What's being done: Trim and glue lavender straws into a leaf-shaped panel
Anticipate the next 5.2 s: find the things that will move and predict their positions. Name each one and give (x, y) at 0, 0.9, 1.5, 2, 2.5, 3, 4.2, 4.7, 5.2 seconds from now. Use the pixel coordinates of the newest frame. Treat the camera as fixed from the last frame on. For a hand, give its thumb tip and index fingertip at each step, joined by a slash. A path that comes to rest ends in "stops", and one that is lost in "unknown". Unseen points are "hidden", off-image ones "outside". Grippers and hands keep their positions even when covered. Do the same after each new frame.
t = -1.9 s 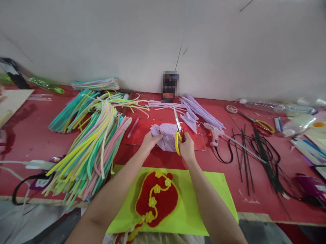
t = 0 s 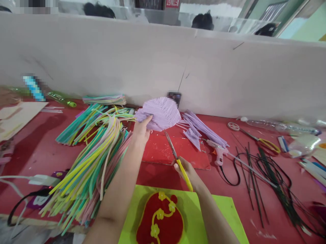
lavender leaf-shaped panel: (163, 113) (176, 123) (176, 122) (176, 122) (177, 123) (178, 123) (178, 124) (180, 127) (179, 128)
lavender jagged offcut strip: (142, 116) (156, 120) (157, 119) (156, 119) (157, 119) (158, 120) (158, 120) stops
left hand: (155, 116)/(150, 111) (170, 123)/(165, 118) (170, 123)/(166, 117) (170, 122)/(166, 118) (171, 124)/(167, 119) (171, 124)/(168, 117) (171, 125)/(167, 119) (173, 127)/(170, 121) (173, 127)/(169, 121)

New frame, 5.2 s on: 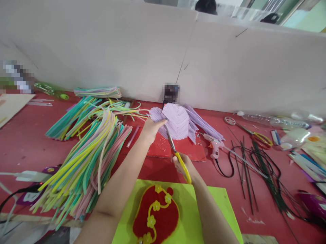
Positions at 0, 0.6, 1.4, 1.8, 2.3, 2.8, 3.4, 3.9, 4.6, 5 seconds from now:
lavender leaf-shaped panel: (176, 121) (175, 121) (173, 122) (165, 116) (168, 116) (181, 132) (177, 145) (165, 154) stops
scissors with one yellow and one red handle: (176, 152) (175, 152) (174, 152) (180, 156) (191, 142) (189, 146) stops
lavender jagged offcut strip: (156, 115) (155, 115) (154, 115) (146, 114) (148, 112) (163, 118) (160, 119) (182, 141) (188, 140) (190, 140)
left hand: (169, 120)/(166, 114) (167, 116)/(164, 114) (162, 115)/(161, 113) (152, 111)/(150, 110) (155, 110)/(152, 108) (171, 121)/(171, 118) (167, 117)/(172, 118) (188, 149)/(189, 151) (175, 151)/(178, 145) (173, 150)/(172, 146)
right hand: (171, 156)/(174, 162) (169, 156)/(175, 162) (171, 155)/(173, 163) (177, 162)/(179, 167) (189, 146)/(193, 147) (203, 140)/(193, 142) (187, 144)/(185, 143) (187, 145)/(184, 145) (198, 142)/(199, 143) (200, 142)/(202, 146)

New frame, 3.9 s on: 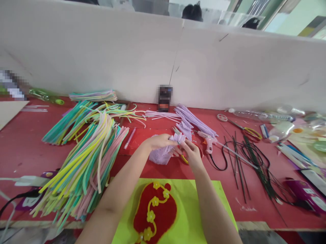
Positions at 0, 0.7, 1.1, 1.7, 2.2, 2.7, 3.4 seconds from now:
lavender leaf-shaped panel: (161, 153) (161, 153) (161, 153) (160, 146) stops
lavender jagged offcut strip: (177, 139) (183, 138) (184, 137) (192, 135) (185, 122) stops
left hand: (182, 145)/(183, 148) (171, 148)/(173, 143) (169, 147)/(168, 144) (158, 129)/(159, 129) (156, 135)/(158, 135) (156, 132)/(160, 129) (153, 126)/(154, 124)
right hand: (182, 142)/(179, 143) (192, 138)/(193, 140) (193, 138)/(197, 143) (198, 134)/(201, 138) (194, 119)/(195, 117) (141, 147)/(141, 149) (177, 145)/(177, 151)

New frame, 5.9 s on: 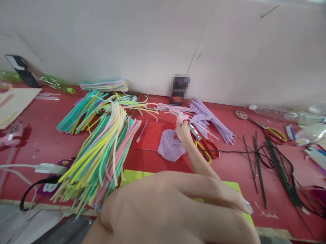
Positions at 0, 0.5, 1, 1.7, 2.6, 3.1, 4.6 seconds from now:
scissors with one yellow and one red handle: (200, 140) (200, 140) (200, 140) (200, 140) (200, 140) (203, 140) (212, 137)
pink hot glue gun: (181, 118) (184, 117) (180, 118) (192, 117) (239, 132) (249, 133) (263, 134)
right hand: (177, 120)/(178, 121) (180, 118)/(180, 120) (176, 121)/(180, 122) (186, 120)/(187, 121) (229, 136)/(229, 139) (236, 137)/(234, 138) (243, 138)/(240, 141)

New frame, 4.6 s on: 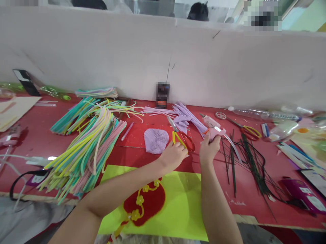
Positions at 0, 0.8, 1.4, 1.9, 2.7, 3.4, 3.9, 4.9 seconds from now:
scissors with one yellow and one red handle: (177, 131) (183, 137) stops
pink hot glue gun: (214, 127) (208, 128) (182, 131) (180, 131) (172, 133) (171, 134) (180, 131) (178, 135)
left hand: (188, 155)/(184, 155) (180, 139)/(178, 141) (141, 140)/(146, 133) (151, 148)/(159, 141) (146, 141)/(151, 135) (144, 142)/(149, 135) (144, 143)/(151, 140) (99, 183)/(101, 178)
right hand: (209, 133)/(209, 136) (204, 133)/(204, 135) (177, 136)/(181, 134) (176, 137)/(181, 136) (173, 137)/(174, 140) (172, 138)/(176, 137) (180, 136)/(184, 134) (120, 156)/(119, 157)

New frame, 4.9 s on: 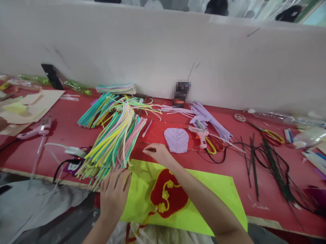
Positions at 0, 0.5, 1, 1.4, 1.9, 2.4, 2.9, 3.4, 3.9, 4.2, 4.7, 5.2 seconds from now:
pink hot glue gun: (201, 135) (201, 135) (201, 135) (201, 135) (201, 135) (201, 135) (201, 135) (203, 134) (202, 134) (202, 134) (212, 130) (207, 130)
left hand: (129, 175)/(131, 170) (118, 172)/(121, 160) (118, 169)/(120, 157) (117, 168)/(121, 158) (118, 167)/(120, 156) (120, 172)/(122, 162) (162, 162)/(166, 160) (183, 135)/(186, 135) (164, 135)/(165, 135) (165, 136)/(164, 129) (166, 137)/(166, 129) (164, 135)/(163, 131)
right hand: (145, 151)/(143, 152) (134, 161)/(128, 158) (131, 166)/(127, 166) (124, 164)/(121, 163) (121, 169)/(121, 171) (127, 170)/(125, 171) (194, 134)/(190, 132) (205, 136)/(202, 135) (208, 136)/(207, 136) (201, 138)/(204, 138) (211, 134)/(212, 136) (203, 135)/(205, 136)

